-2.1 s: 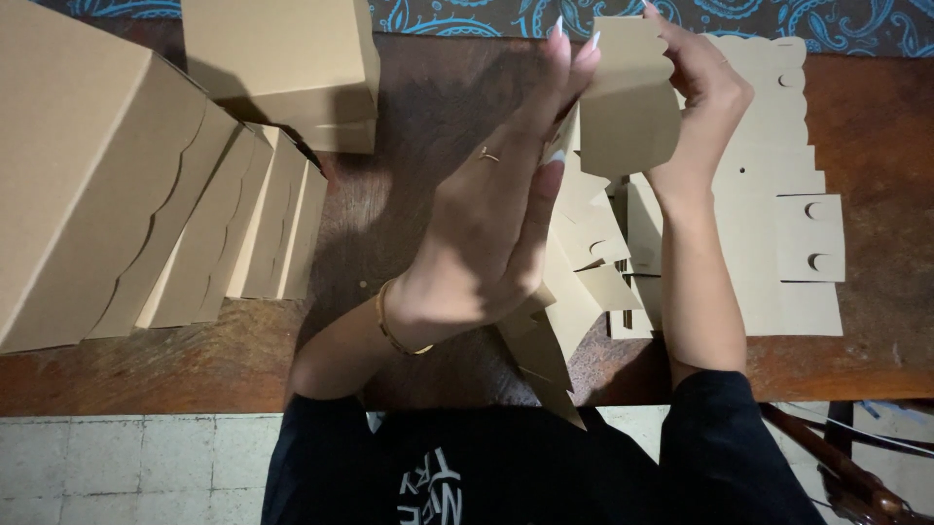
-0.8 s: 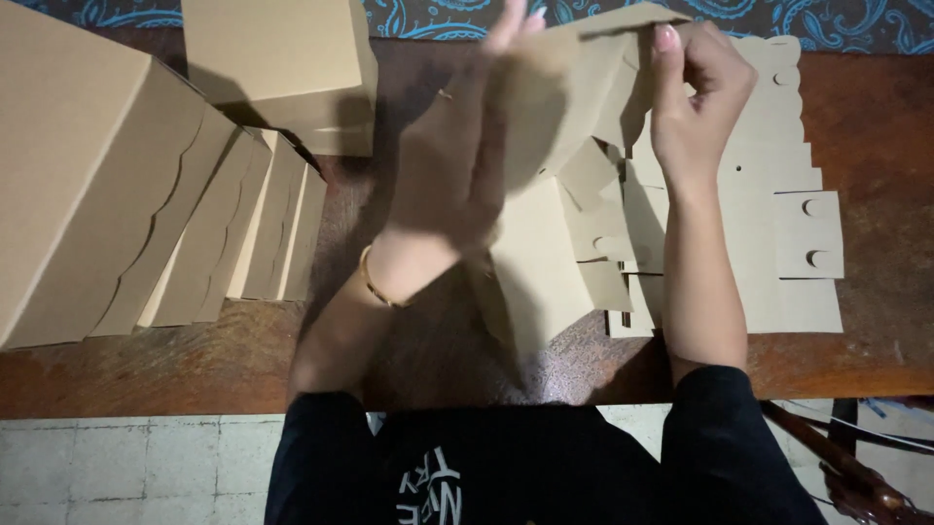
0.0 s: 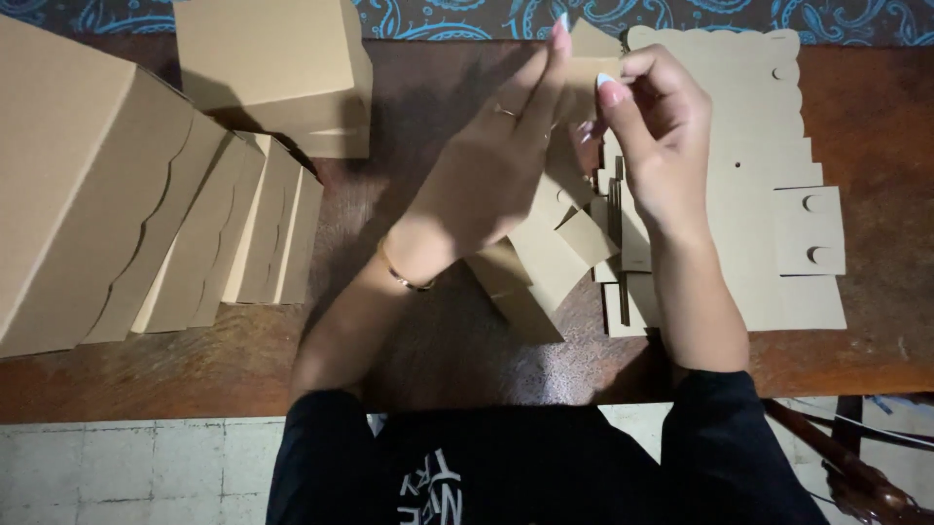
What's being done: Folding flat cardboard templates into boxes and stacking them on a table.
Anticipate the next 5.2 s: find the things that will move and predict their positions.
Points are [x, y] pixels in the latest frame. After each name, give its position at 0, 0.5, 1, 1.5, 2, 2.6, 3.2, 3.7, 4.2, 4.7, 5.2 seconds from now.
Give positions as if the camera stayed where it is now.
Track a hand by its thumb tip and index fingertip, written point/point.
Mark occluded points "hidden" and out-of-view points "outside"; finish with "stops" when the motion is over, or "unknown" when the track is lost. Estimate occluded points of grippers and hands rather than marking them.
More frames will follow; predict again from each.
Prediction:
brown cardboard box template: [558, 204] [546, 196] [543, 189] [544, 188] [550, 182] [555, 176] [631, 198] [602, 191] [573, 189] [557, 174] [506, 133]
left hand: [528, 139]/[564, 45] [533, 94]/[510, 108] [537, 94]/[530, 92] [537, 96]/[517, 105] [546, 114]/[532, 120] [557, 118]/[540, 124] [612, 226]/[591, 168] [614, 190]/[565, 164] [584, 152]/[552, 149] [512, 76]/[493, 94] [388, 40]/[394, 60]
right hand: [600, 80]/[606, 104] [583, 85]/[597, 108] [575, 95]/[560, 91] [566, 100]/[554, 101] [568, 111]/[573, 90] [608, 101]/[590, 103] [650, 205]/[670, 191] [630, 196]/[638, 183] [610, 153]/[621, 151] [607, 115]/[559, 91] [721, 53]/[701, 63]

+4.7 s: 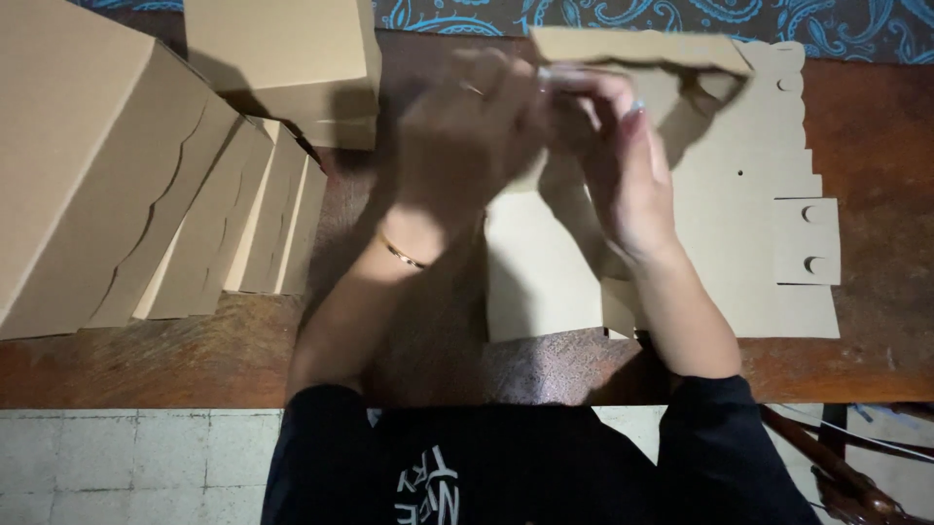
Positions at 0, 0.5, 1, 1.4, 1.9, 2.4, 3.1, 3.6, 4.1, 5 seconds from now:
brown cardboard box template: [576, 175] [524, 131] [525, 123] [553, 118] [468, 113] [501, 119] [507, 87] [494, 88] [486, 89] [463, 125]
left hand: [538, 74]/[517, 91] [410, 31]/[414, 52] [429, 6]/[414, 24] [558, 87]/[530, 92] [559, 112]/[532, 129] [514, 65]/[463, 110] [500, 101]/[513, 102] [526, 124]/[527, 79] [537, 113]/[530, 108] [531, 120]/[540, 124]
right hand: [632, 118]/[581, 91] [752, 61]/[728, 70] [616, 92]/[629, 111] [627, 68]/[638, 97] [568, 127]/[555, 144] [574, 126]/[602, 118] [649, 63]/[651, 86] [599, 84]/[607, 117] [589, 84]/[603, 112] [577, 83]/[585, 113]

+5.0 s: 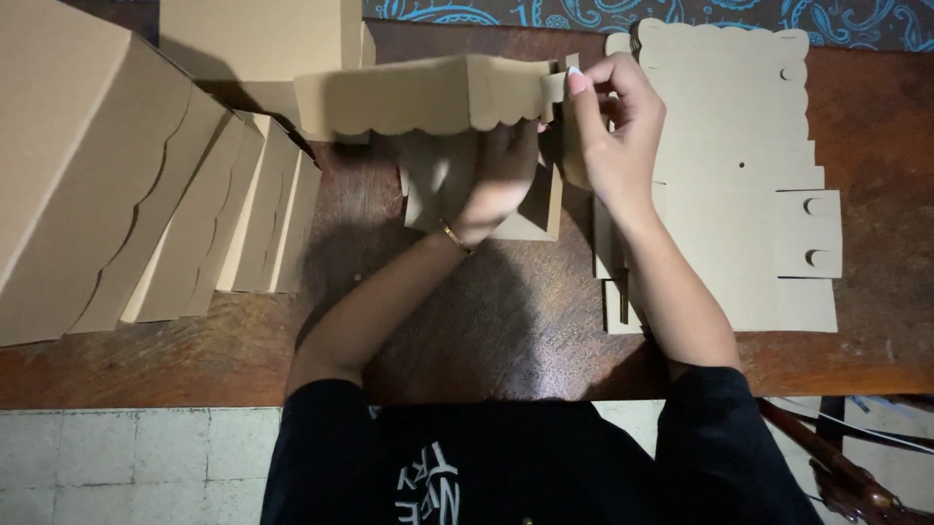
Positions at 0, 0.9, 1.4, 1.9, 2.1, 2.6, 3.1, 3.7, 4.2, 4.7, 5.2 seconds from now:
brown cardboard box template: [460, 117] [454, 125] [461, 117] [462, 126] [471, 126] [480, 100] [494, 100] [562, 89] [561, 81] [668, 78] [629, 76]
left hand: [530, 111]/[539, 115] [543, 114]/[536, 92] [533, 127]/[528, 137] [504, 100]/[510, 77] [526, 111]/[510, 117] [543, 111]/[531, 75] [565, 158]/[565, 110] [532, 69]/outside [524, 85]/outside [578, 141]/[636, 81] [548, 107]/[560, 50]
right hand: [578, 72]/[585, 104] [568, 79]/[576, 108] [565, 81]/[573, 99] [561, 82]/[567, 109] [571, 73]/[572, 101] [583, 79]/[575, 84] [554, 83]/[564, 97] [634, 55]/[639, 95] [626, 51]/[619, 113] [726, 58]/[732, 83] [652, 47]/[636, 93]

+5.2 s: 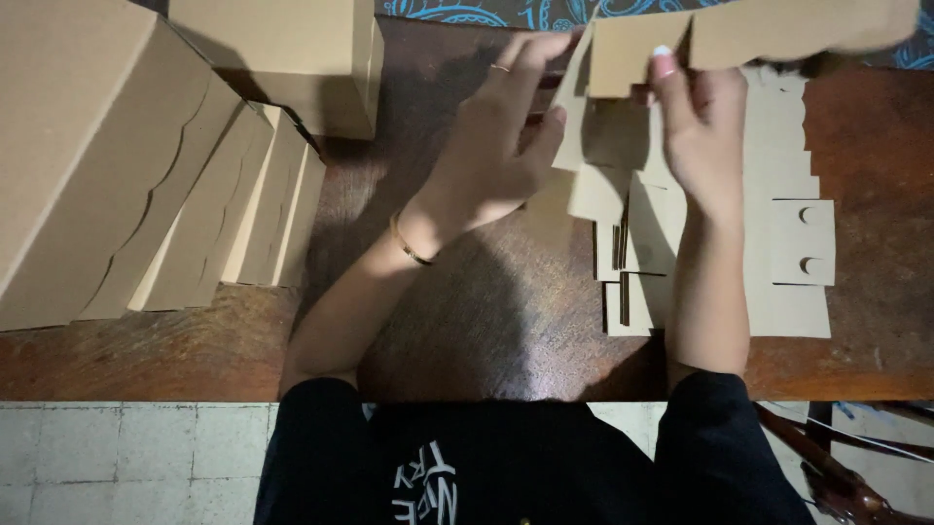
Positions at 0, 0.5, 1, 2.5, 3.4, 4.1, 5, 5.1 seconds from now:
brown cardboard box template: [642, 80] [605, 103] [600, 98] [610, 97] [720, 146] [613, 99] [534, 96] [525, 98]
left hand: [563, 108]/[577, 52] [556, 78]/[533, 103] [563, 85]/[545, 105] [562, 86]/[547, 106] [619, 145]/[592, 149] [554, 104]/[527, 113] [478, 95]/[455, 120] [468, 94]/[448, 117]
right hand: [664, 53]/[646, 98] [621, 82]/[609, 84] [587, 100]/[588, 137] [591, 103]/[612, 131] [601, 121]/[605, 149] [551, 95]/[550, 97] [512, 123]/[504, 96] [529, 115]/[518, 103]

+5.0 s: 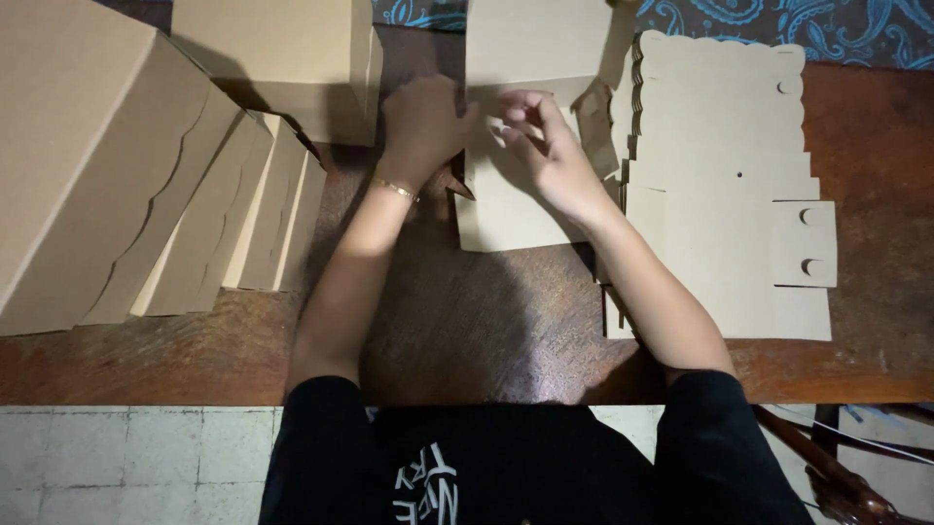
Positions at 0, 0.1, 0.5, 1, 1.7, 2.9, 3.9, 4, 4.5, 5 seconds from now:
brown cardboard box template: [533, 102] [524, 104] [529, 103] [516, 78] [515, 47] [524, 42] [479, 76] [477, 71] [474, 64] [467, 62]
left hand: [477, 102]/[455, 127] [467, 101]/[449, 124] [479, 69]/[450, 92] [577, 194]/[544, 203] [524, 94]/[521, 112] [553, 107]/[562, 108] [547, 106]/[528, 119] [549, 108]/[549, 101] [544, 113]/[541, 105] [540, 115]/[539, 102]
right hand: [511, 129]/[503, 103] [527, 121]/[517, 110] [599, 99]/[623, 135] [591, 90]/[606, 111] [556, 92]/[567, 108] [602, 76]/[622, 104] [574, 94]/[588, 110] [574, 94]/[584, 111] [559, 100]/[569, 109] [553, 100]/[561, 115]

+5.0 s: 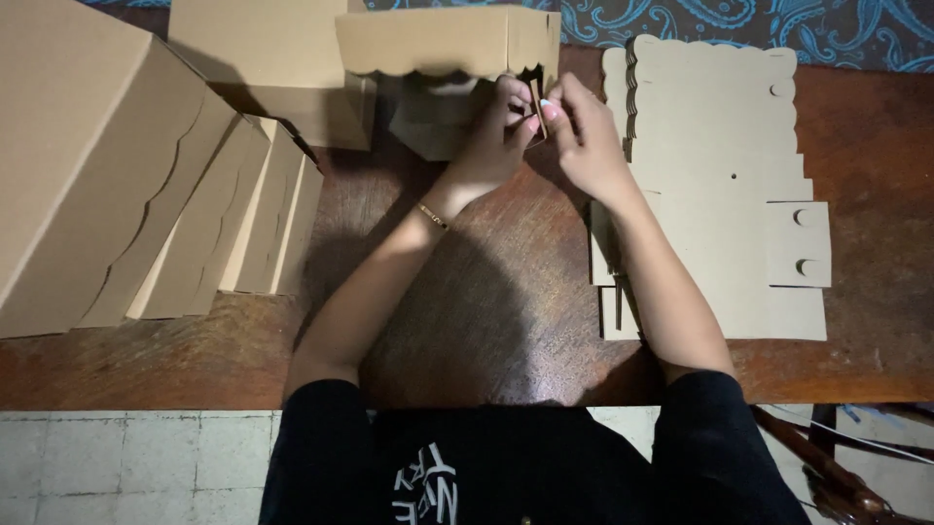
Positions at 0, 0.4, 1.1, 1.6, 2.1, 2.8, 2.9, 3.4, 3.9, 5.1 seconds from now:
brown cardboard box template: [460, 66] [459, 78] [573, 43] [520, 60] [546, 67] [516, 61] [516, 61] [531, 63] [536, 61] [622, 71]
left hand: [534, 117]/[532, 104] [523, 123]/[523, 124] [485, 92]/[498, 72] [485, 67]/[445, 17] [483, 79]/[459, 43] [446, 63]/[463, 43] [445, 67]/[460, 65] [459, 79]/[453, 102] [473, 83]/[462, 111] [532, 116]/[515, 137]
right hand: [545, 102]/[554, 117] [528, 120]/[546, 125] [591, 94]/[608, 127] [576, 89]/[593, 104] [512, 140]/[507, 147] [517, 134]/[522, 141] [513, 141]/[520, 145] [494, 155]/[503, 145] [523, 122]/[538, 143] [557, 107]/[552, 102]

